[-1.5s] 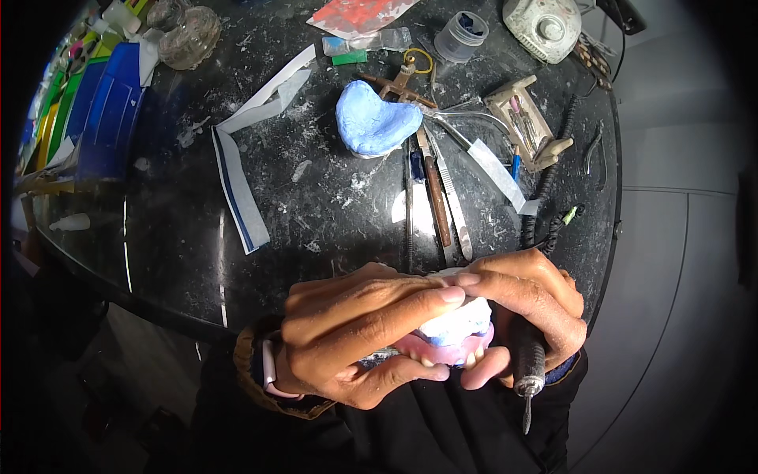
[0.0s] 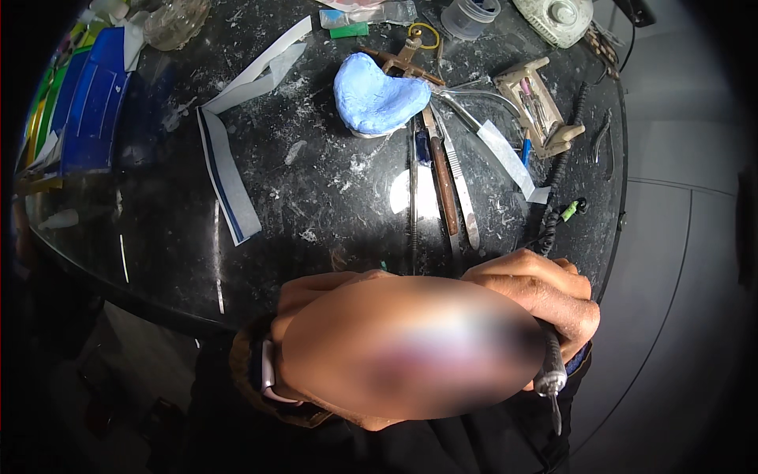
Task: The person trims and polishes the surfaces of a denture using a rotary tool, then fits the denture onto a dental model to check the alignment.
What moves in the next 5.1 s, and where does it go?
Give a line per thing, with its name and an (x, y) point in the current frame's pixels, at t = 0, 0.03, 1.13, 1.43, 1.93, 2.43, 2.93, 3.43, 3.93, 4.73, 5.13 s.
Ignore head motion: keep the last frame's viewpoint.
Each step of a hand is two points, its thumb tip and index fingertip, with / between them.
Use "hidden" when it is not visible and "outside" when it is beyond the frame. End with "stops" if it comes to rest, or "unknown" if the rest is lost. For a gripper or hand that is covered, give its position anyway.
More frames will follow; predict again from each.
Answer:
pink denture: hidden hidden (434, 352) (443, 347) (477, 356) (448, 307) (502, 303) (468, 264) (438, 270) (434, 283) (458, 277)
blue and white dental model with metal hinge: hidden hidden (438, 322) (438, 316) (448, 282) (423, 290) (387, 217) stops
rotary tool handpiece: (551, 365) (550, 362) (543, 355) (550, 345) (553, 343) (534, 329) (592, 324) (546, 298) (503, 300) (513, 301) (513, 311)
left hand: (451, 363)/(450, 280) (452, 360)/(452, 277) (445, 365)/(442, 276) (449, 368)/(457, 267) (451, 352)/(472, 316) (457, 338)/(449, 240) (387, 255)/(352, 176) (447, 343)/(461, 337) (438, 326)/(453, 326) (432, 340)/(445, 342) (455, 344)/(453, 347)
right hand: (454, 387)/(464, 282) (456, 386)/(465, 279) (450, 389)/(466, 282) (460, 391)/(475, 278) (476, 375)/(473, 281) (468, 281)/(474, 251) (513, 275)/(531, 252) (466, 342)/(534, 260) (444, 331)/(506, 288) (446, 345)/(501, 295) (445, 363)/(503, 301)

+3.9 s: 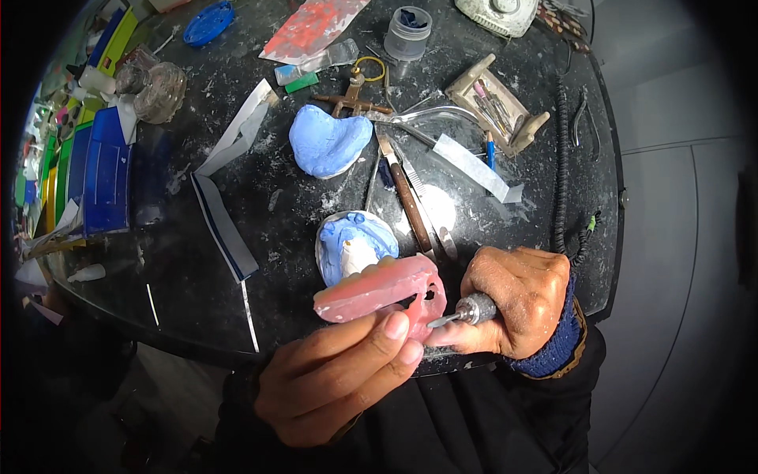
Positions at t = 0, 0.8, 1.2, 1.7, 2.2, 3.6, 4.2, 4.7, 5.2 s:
pink denture: (393, 290) (395, 302) (411, 295) (398, 319) (407, 316) (408, 281) (433, 307) (438, 313) (426, 417)
rotary tool handpiece: (477, 309) (486, 310) (486, 319) (494, 304) (502, 294) (477, 310) (534, 308) (546, 336) (532, 355)
left hand: (403, 341)/(409, 340) (401, 354)/(408, 355) (422, 356)/(407, 360) (406, 346)/(408, 359) (401, 349)/(409, 361) (402, 334)/(378, 357) (402, 349)/(364, 337) (419, 325)/(395, 291) (438, 371)/(464, 368)
right hand: (420, 345)/(481, 297) (420, 357)/(476, 304) (419, 374)/(477, 310) (427, 340)/(490, 285) (431, 333)/(500, 281) (414, 354)/(490, 297) (443, 343)/(478, 250) (453, 309)/(478, 279) (459, 372)/(450, 342)

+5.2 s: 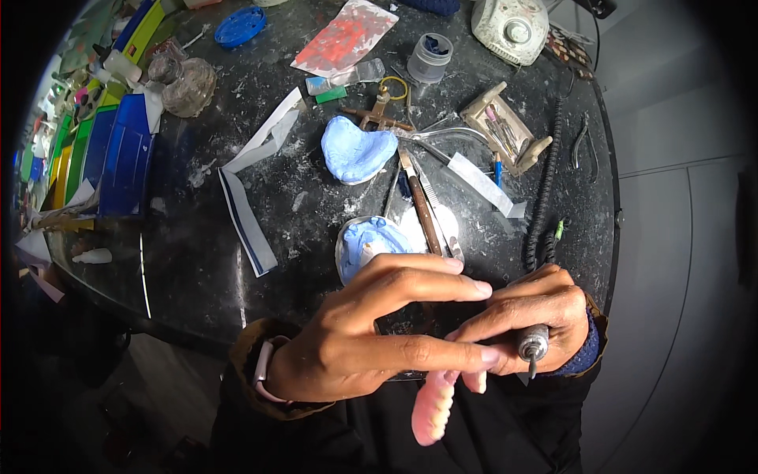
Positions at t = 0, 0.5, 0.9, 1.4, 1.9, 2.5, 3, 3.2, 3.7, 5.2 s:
pink denture: (437, 401) (468, 346) (494, 366) (497, 363) (480, 348) (480, 344) (480, 337) (480, 343) (487, 362) (477, 405)
rotary tool handpiece: (533, 342) (523, 326) (487, 351) (485, 354) (475, 346) (472, 342) (475, 346) (476, 348) (479, 352) (531, 361)
left hand: (449, 357)/(473, 351) (436, 379)/(417, 339) (436, 378)/(445, 368) (436, 373)/(447, 364) (437, 375)/(438, 363) (440, 376)/(424, 367) (433, 363)/(432, 358) (434, 363)/(435, 361) (423, 383)/(432, 370) (445, 410)/(456, 393)
right hand: (467, 359)/(460, 330) (468, 398)/(499, 323) (433, 413)/(475, 337) (433, 404)/(477, 334) (439, 409)/(466, 328) (435, 397)/(463, 318) (431, 393)/(463, 310) (435, 395)/(468, 312) (428, 385)/(472, 326) (473, 371)/(458, 347)

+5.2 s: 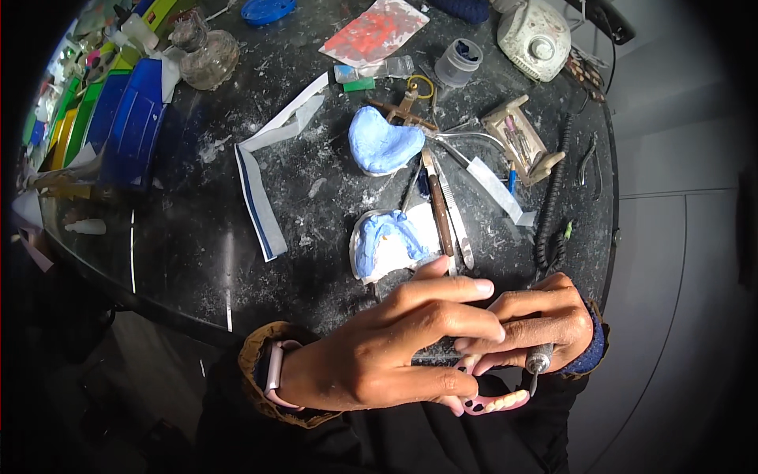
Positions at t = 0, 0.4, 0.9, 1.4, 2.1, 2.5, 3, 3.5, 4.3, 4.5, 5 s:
pink denture: (486, 401) (479, 286) (447, 289) (439, 305) (438, 333) (441, 335) (436, 343) (448, 345) (456, 349) (445, 339) (442, 335)
blue and white dental model with metal hinge: (390, 244) (393, 240) (432, 263) (437, 279) (437, 307) (436, 305) (433, 318) (441, 316) (444, 322) (441, 310) (438, 308)
rotary tool handpiece: (539, 358) (546, 288) (520, 322) (514, 352) (526, 337) (532, 329) (525, 333) (533, 329) (531, 345) (546, 340) (529, 341)
left hand: (454, 404)/(468, 387) (387, 273)/(374, 201) (440, 287)/(423, 229) (451, 329)/(441, 251) (438, 350)/(437, 277) (445, 351)/(434, 269) (452, 357)/(438, 280) (436, 362)/(420, 281) (443, 367)/(427, 291) (429, 359)/(418, 272) (443, 358)/(433, 273)
right hand: (480, 367)/(471, 341) (490, 277)/(492, 243) (465, 278)/(490, 261) (461, 299)/(486, 290) (445, 355)/(459, 274) (457, 354)/(472, 259) (448, 368)/(458, 278) (462, 400)/(466, 266) (456, 360)/(463, 265) (460, 358)/(472, 257) (444, 366)/(459, 273)

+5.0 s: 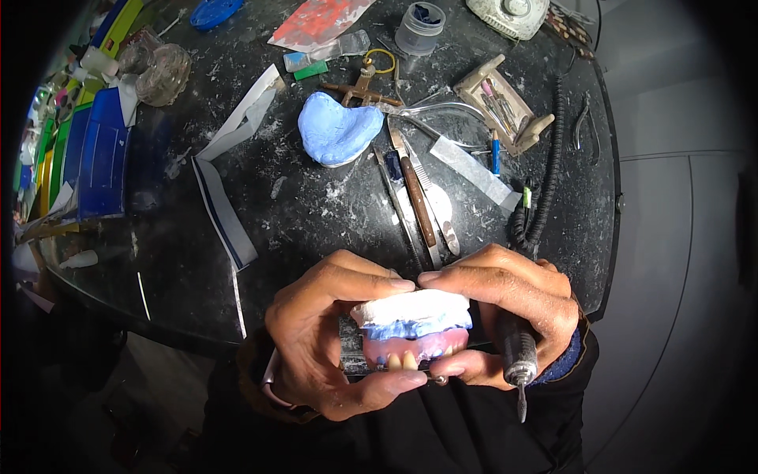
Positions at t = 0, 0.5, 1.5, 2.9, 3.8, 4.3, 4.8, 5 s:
pink denture: (415, 348) (415, 354) (413, 345) (419, 329) (413, 354) (412, 344) (429, 369) (441, 366)
rotary tool handpiece: (518, 352) (523, 354) (512, 341) (513, 336) (512, 341) (518, 331) (519, 354) (513, 364)
left hand: (419, 372)/(399, 279) (421, 381)/(401, 287) (412, 367)/(389, 295) (411, 350)/(403, 288) (417, 382)/(380, 317) (415, 386)/(400, 268) (437, 375)/(410, 306) (436, 362)/(425, 320)
right hand: (422, 380)/(431, 276) (429, 393)/(433, 280) (426, 369)/(424, 264) (433, 360)/(427, 272) (433, 372)/(423, 280) (438, 375)/(436, 264) (450, 419)/(426, 279) (429, 398)/(428, 304)

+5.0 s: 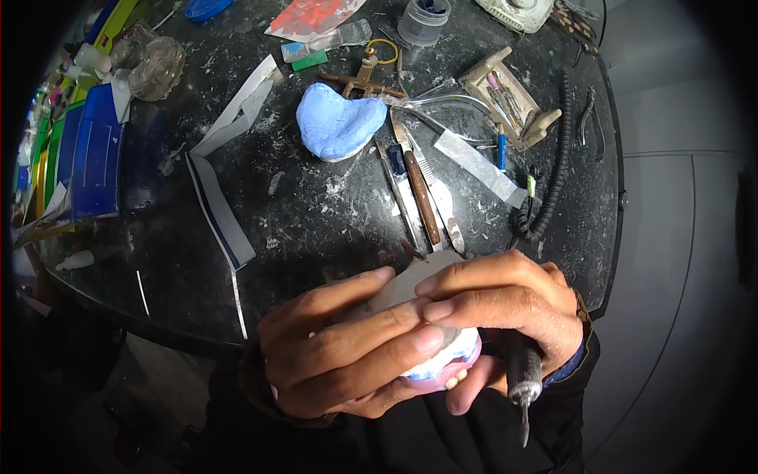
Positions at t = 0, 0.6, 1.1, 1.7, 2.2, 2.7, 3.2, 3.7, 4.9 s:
pink denture: (449, 371) (438, 367) (415, 354) (418, 369) (413, 356) stops
blue and white dental model with metal hinge: (434, 314) (429, 320) (415, 323) (425, 335) (407, 323) (405, 325) (395, 329) (398, 327) (404, 325)
rotary tool handpiece: (523, 369) (511, 375) (522, 349) (525, 363) (527, 348) (527, 350) (524, 351) (524, 351) (530, 346)
left hand: (443, 365)/(433, 324) (436, 355)/(432, 310) (434, 357)/(418, 267) (436, 364)/(422, 296) (422, 367)/(416, 279) (420, 368)/(419, 278) (414, 368)/(408, 285) (419, 369)/(411, 277) (420, 396)/(405, 285)
right hand: (435, 403)/(436, 306) (435, 375)/(436, 286) (435, 387)/(442, 277) (441, 385)/(433, 285) (440, 388)/(439, 283) (441, 393)/(438, 286) (439, 384)/(433, 277) (441, 387)/(434, 279) (438, 398)/(442, 287)

